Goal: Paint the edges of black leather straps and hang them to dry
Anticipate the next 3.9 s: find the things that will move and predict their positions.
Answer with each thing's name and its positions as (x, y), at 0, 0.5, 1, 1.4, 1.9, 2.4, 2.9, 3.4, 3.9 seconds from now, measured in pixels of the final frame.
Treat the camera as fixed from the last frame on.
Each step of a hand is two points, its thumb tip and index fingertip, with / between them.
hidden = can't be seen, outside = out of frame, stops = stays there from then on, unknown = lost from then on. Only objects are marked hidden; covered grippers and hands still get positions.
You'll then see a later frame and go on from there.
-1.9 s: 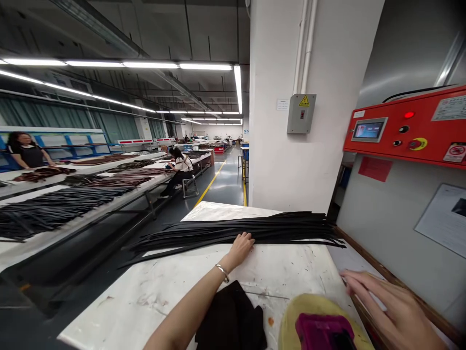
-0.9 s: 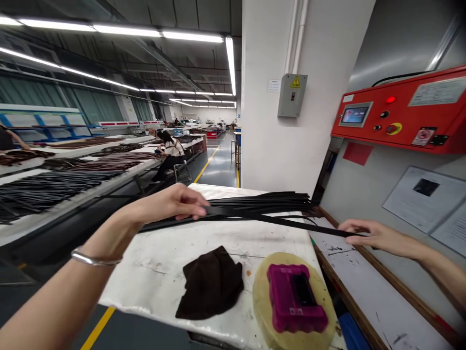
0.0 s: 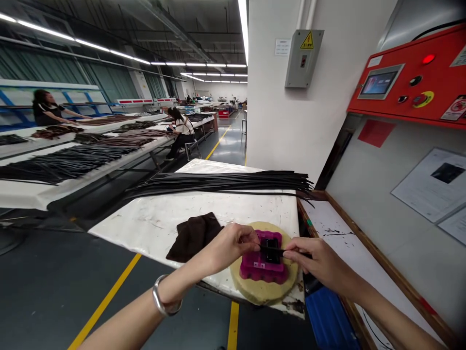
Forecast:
black leather strap: (275, 251) (273, 251) (272, 251) (288, 252) (329, 217) (288, 241) (301, 253) (299, 258) (319, 259)
left hand: (261, 247)/(257, 251) (257, 246)/(252, 255) (256, 245)/(253, 253) (272, 249)/(270, 255) (280, 253)/(279, 255) (271, 239)/(267, 240) (214, 235)/(217, 238) (214, 247)/(215, 248) (218, 247)/(220, 248)
right hand: (285, 252)/(285, 261) (282, 252)/(279, 255) (282, 252)/(278, 255) (298, 249)/(297, 256) (310, 236)/(300, 247) (304, 244)/(294, 240) (287, 249)/(282, 253) (284, 254)/(278, 256) (304, 255)/(299, 259)

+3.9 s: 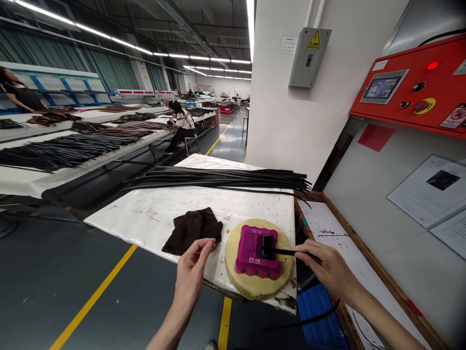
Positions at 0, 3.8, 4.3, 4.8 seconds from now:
black leather strap: (222, 189) (222, 189) (222, 189) (213, 186)

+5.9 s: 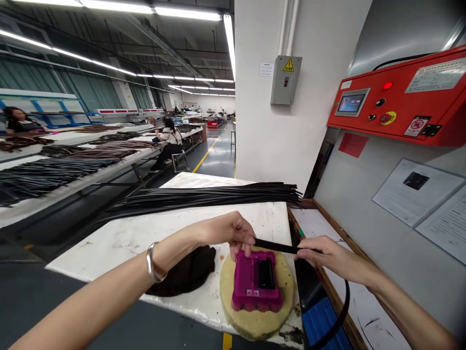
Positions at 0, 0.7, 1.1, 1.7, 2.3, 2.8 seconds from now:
black leather strap: (320, 253) (272, 273) (275, 275) (286, 275) (372, 304) (299, 273)
left hand: (264, 247)/(254, 254) (253, 270)/(250, 277) (256, 271)/(253, 279) (267, 273)/(266, 279) (278, 265)/(275, 270) (227, 264)/(234, 254)
right hand: (295, 249)/(301, 267) (280, 273)/(277, 278) (284, 274)/(282, 283) (296, 273)/(299, 284) (299, 253)/(310, 266) (287, 271)/(285, 276)

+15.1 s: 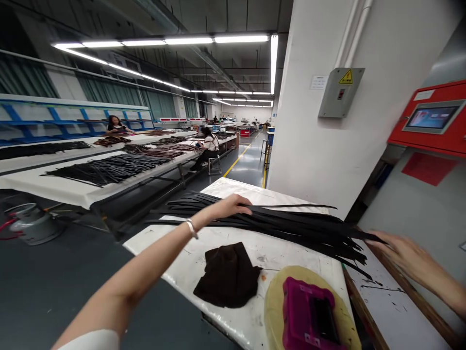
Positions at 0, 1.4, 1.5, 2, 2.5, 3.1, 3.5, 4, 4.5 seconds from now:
black leather strap: (291, 216) (359, 301) (357, 307) (371, 322) (337, 319) (339, 321) outside outside (365, 301)
left hand: (255, 213)/(254, 212) (347, 293)/(349, 303) (339, 296)/(334, 300) (318, 300)/(311, 303) (311, 305)/(307, 312) (312, 306)/(308, 312) (333, 317)/(329, 321) (340, 322)/(336, 323) (337, 291)/(336, 302)
right hand: (369, 238)/(361, 236) (383, 318)/(362, 309) (371, 312)/(372, 332) (355, 317)/(351, 327) (350, 324)/(342, 327) (352, 327)/(344, 330) (379, 332)/(373, 339) (405, 310)/(394, 328) (382, 300)/(399, 330)

